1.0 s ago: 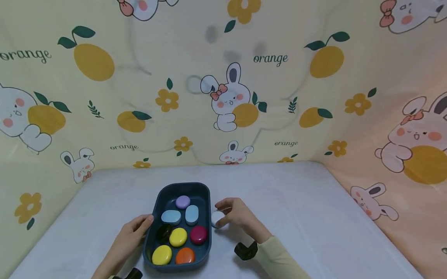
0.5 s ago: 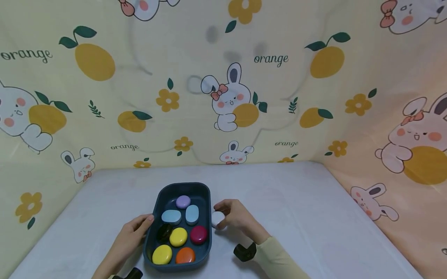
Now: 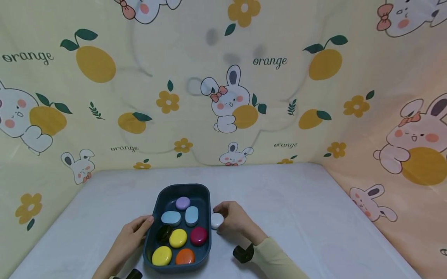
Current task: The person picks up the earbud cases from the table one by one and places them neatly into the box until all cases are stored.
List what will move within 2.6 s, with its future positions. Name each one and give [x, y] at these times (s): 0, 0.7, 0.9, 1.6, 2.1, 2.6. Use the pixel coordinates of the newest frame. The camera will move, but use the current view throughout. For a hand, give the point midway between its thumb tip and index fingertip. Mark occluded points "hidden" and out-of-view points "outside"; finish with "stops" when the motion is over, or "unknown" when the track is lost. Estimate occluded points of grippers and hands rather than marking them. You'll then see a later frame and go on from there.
white round earbud case: [217, 221] [220, 216] [221, 213] [218, 198] [206, 193] [203, 195]
right hand: [219, 221] [222, 216] [223, 213] [221, 198] [209, 192] [206, 195]

